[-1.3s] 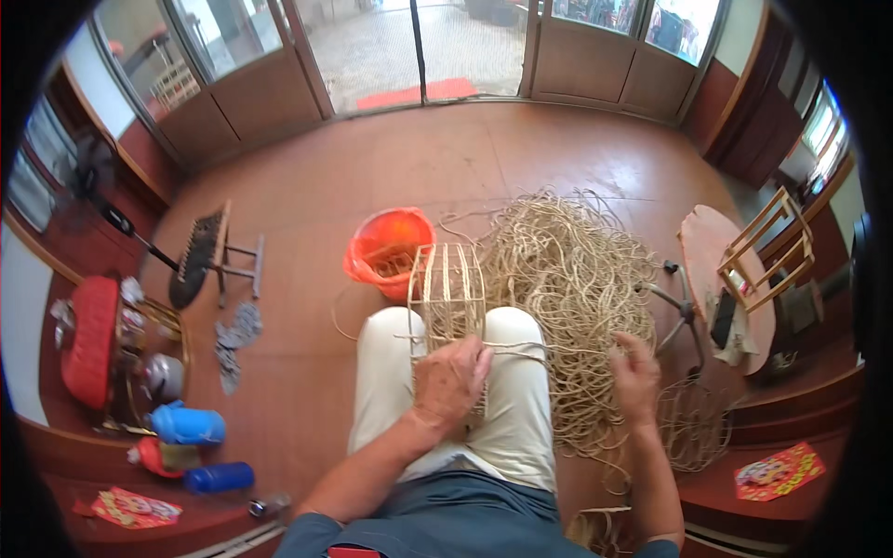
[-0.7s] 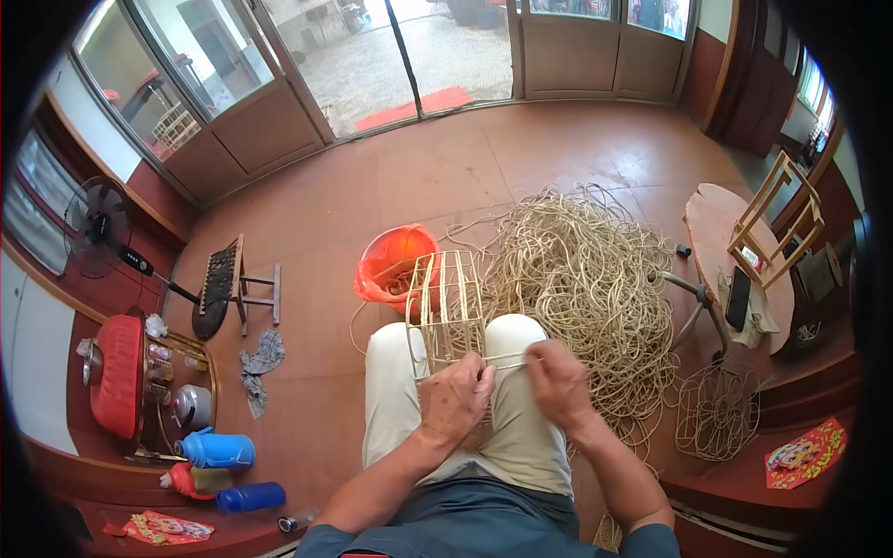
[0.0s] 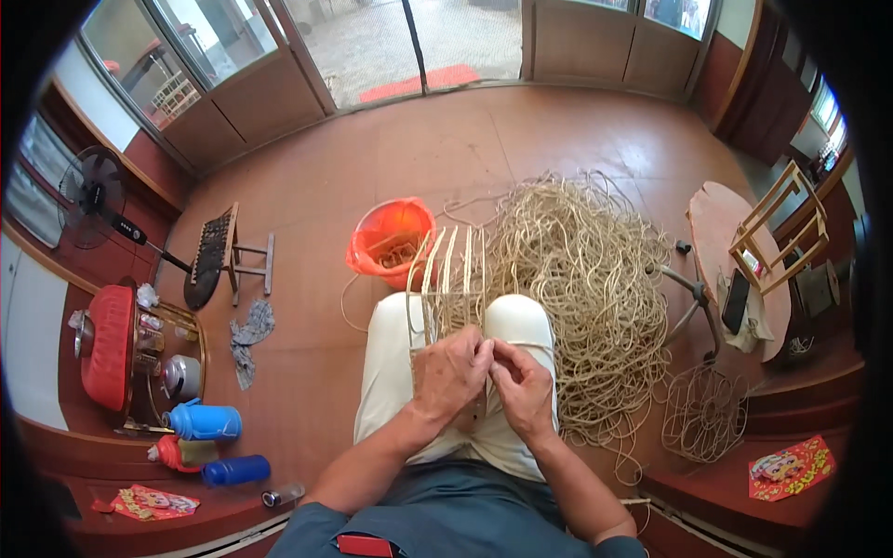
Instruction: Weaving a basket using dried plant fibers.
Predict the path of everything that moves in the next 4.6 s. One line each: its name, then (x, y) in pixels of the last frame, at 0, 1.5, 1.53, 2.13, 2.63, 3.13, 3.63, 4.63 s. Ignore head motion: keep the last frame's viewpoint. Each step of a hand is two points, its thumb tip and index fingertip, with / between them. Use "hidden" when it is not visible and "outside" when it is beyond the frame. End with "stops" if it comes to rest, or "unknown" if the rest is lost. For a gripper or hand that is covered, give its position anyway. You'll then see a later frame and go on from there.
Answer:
partly woven wire-frame basket: (451, 312) (445, 313) (446, 312) (443, 326) (439, 326) (443, 328) (449, 334) (446, 318)
long fiber weaving strand: (522, 345) (531, 340) (532, 339) (370, 334) (307, 332) (429, 332) (265, 248) (417, 314)
left hand: (490, 342)/(476, 350) (465, 347)/(467, 340) (465, 346)/(466, 340) (254, 290)/(264, 295) (83, 276)/(86, 275) (387, 358)/(383, 352) (463, 172)/(463, 171) (474, 338)/(490, 297)
right hand: (492, 362)/(493, 338) (478, 357)/(489, 333) (478, 357)/(488, 334) (480, 337)/(480, 333) (478, 335)/(487, 329) (484, 338)/(487, 331) (488, 335)/(486, 331) (484, 350)/(475, 337)

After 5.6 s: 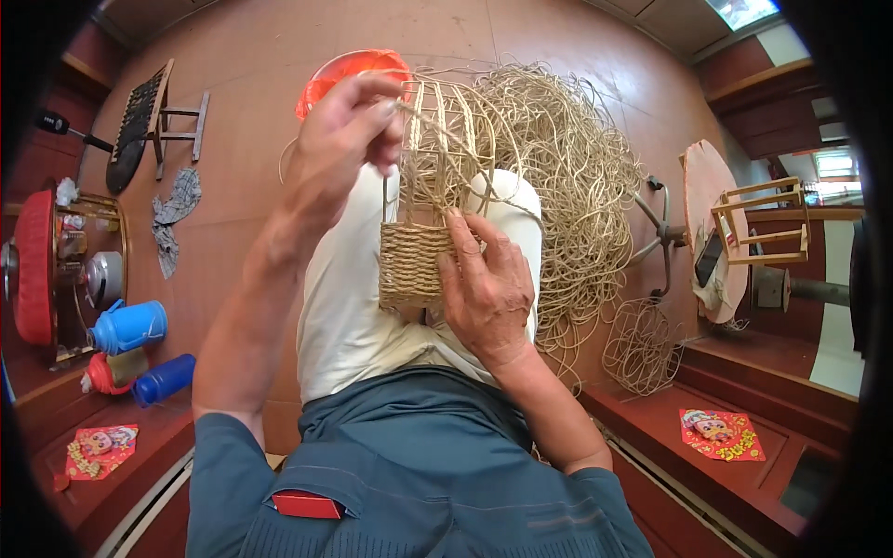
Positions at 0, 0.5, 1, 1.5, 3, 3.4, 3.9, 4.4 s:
long fiber weaving strand: (444, 133) (470, 102) (475, 116) (472, 123) (420, 174) (359, 221) (226, 246) (327, 237)
left hand: (392, 105)/(404, 95) (434, 111)/(428, 87) (444, 187)/(434, 116) (421, 208)/(421, 133) (380, 200)/(373, 171) (323, 187)/(335, 177) (119, 238)/(121, 248) (290, 206)/(294, 182)
right hand: (449, 258)/(457, 214) (432, 260)/(452, 211) (435, 259)/(449, 217) (434, 260)/(451, 216) (396, 256)/(397, 214) (384, 250)/(387, 215) (382, 235)/(383, 241) (387, 228)/(391, 228)

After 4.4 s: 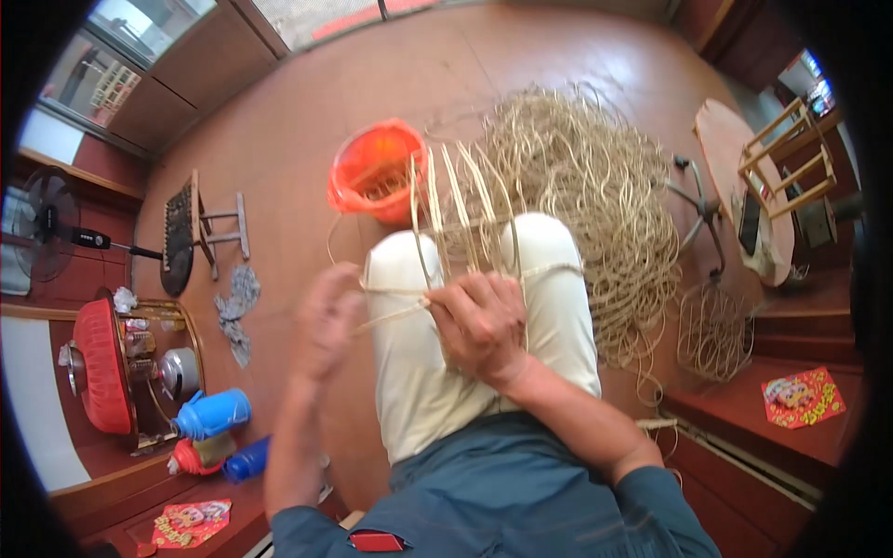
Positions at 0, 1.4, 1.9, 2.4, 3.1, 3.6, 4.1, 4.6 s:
long fiber weaving strand: (388, 315) (363, 290) (376, 270) (362, 329) (318, 318) (392, 308) (391, 279) (408, 278)
left hand: (348, 294)/(346, 272) (419, 306)/(409, 260) (435, 284)/(428, 254) (307, 334)/(309, 320) (195, 372)/(196, 366) (441, 308)/(444, 273) (448, 308)/(448, 285) (458, 302)/(461, 283)
right hand: (437, 301)/(440, 301) (445, 301)/(447, 291) (452, 302)/(449, 292) (424, 307)/(425, 302) (442, 293)/(449, 290) (457, 267)/(461, 257) (451, 264)/(441, 229) (499, 284)/(504, 264)

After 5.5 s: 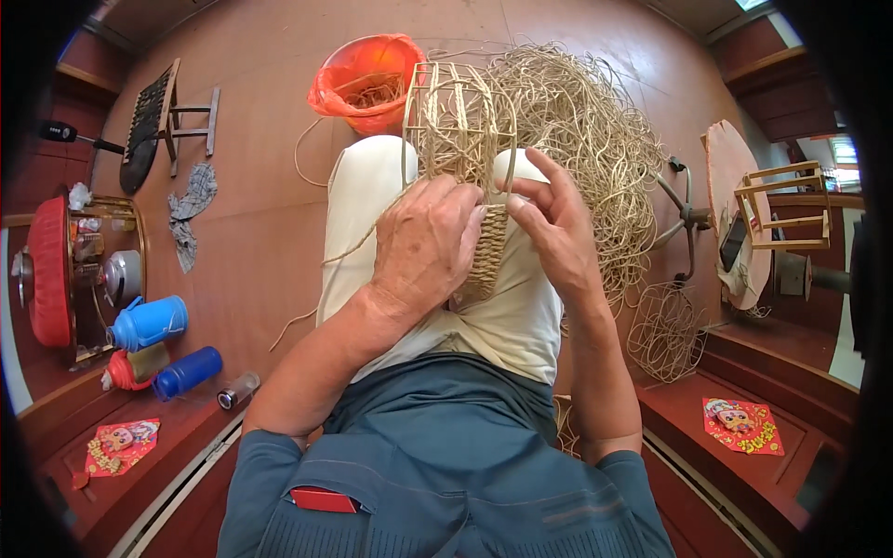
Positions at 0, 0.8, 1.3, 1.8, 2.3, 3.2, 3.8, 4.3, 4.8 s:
partly woven wire-frame basket: (458, 170) (462, 167) (457, 164) (477, 162) (450, 165) (454, 177) (452, 163) (446, 175) (450, 180)
long fiber weaving strand: (356, 244) (349, 258) (370, 243) (625, 204) (596, 228) (546, 205) (554, 211) (324, 175) (285, 156)
left hand: (476, 211)/(475, 201) (479, 211)/(478, 205) (500, 212)/(499, 193) (528, 201)/(520, 193) (506, 196)/(491, 197) (447, 193)/(447, 180) (482, 208)/(484, 202) (95, 168)/(110, 180) unknown
right hand: (512, 202)/(529, 155) (505, 186)/(507, 149) (543, 193)/(559, 163) (723, 250)/(722, 233) (671, 250)/(673, 235) (501, 203)/(497, 189) (495, 210)/(504, 194) (499, 193)/(499, 191) (501, 193)/(509, 196)

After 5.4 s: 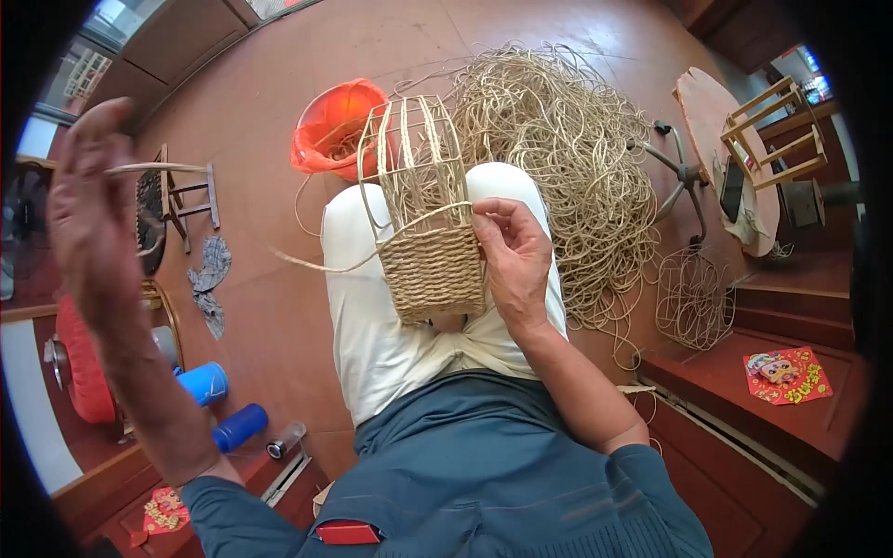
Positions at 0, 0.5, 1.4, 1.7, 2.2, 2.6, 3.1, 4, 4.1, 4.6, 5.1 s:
long fiber weaving strand: (342, 268) (404, 160) (406, 161) (412, 153) (442, 160) (471, 201) (376, 222) (420, 119) (422, 116) (439, 128) (350, 240)
left hand: (90, 136)/(105, 109) (424, 247)/(427, 235) (438, 223)/(444, 190) (451, 223)/(472, 164) (460, 230)/(455, 188) (478, 235)/(462, 195) (347, 234)/(346, 209) (404, 203)/(371, 139) (419, 204)/(378, 135) (415, 214)/(390, 154) (310, 228)/(305, 217)
right hand: (476, 215)/(472, 206) (472, 221)/(466, 214) (471, 220)/(469, 209) (471, 217)/(472, 195) (477, 229)/(483, 202) (479, 232)/(490, 206) (475, 246)/(448, 222) (436, 262)/(436, 219) (439, 261)/(437, 220) (438, 260)/(437, 222) (408, 262)/(389, 230)

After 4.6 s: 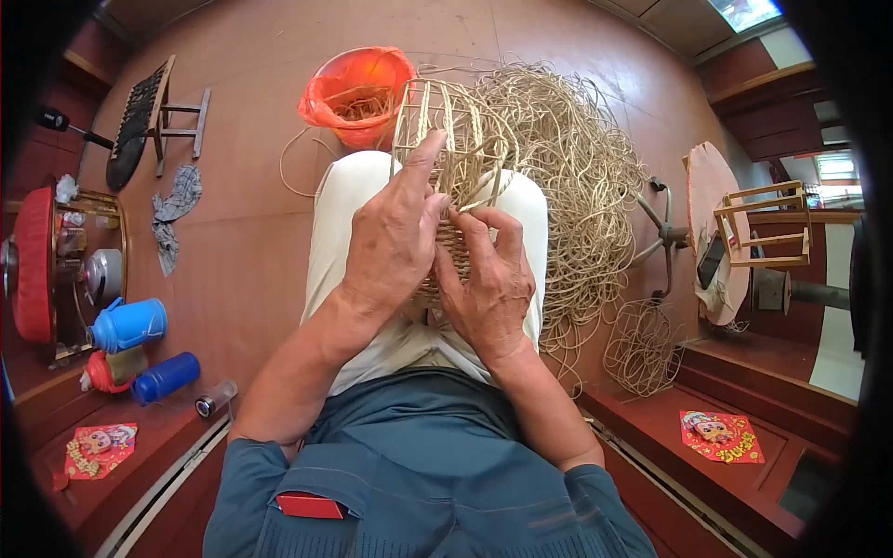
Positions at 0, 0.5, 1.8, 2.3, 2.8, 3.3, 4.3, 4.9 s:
long fiber weaving strand: (495, 126) (362, 203) (379, 213) (313, 213) (231, 248) (317, 198) (333, 192) (370, 209)
left hand: (439, 198)/(439, 131) (324, 177)/(323, 163) (346, 182)/(358, 164) (243, 162)/(263, 171) (85, 277)/(89, 287) (244, 244)/(250, 243) (382, 223)/(384, 179) (357, 191)/(363, 169)
right hand: (442, 250)/(457, 213) (414, 243)/(408, 206) (402, 241)/(405, 209) (388, 227)/(380, 219) (383, 222)/(391, 223) (412, 207)/(422, 201) (410, 227)/(411, 212) (415, 233)/(412, 216)

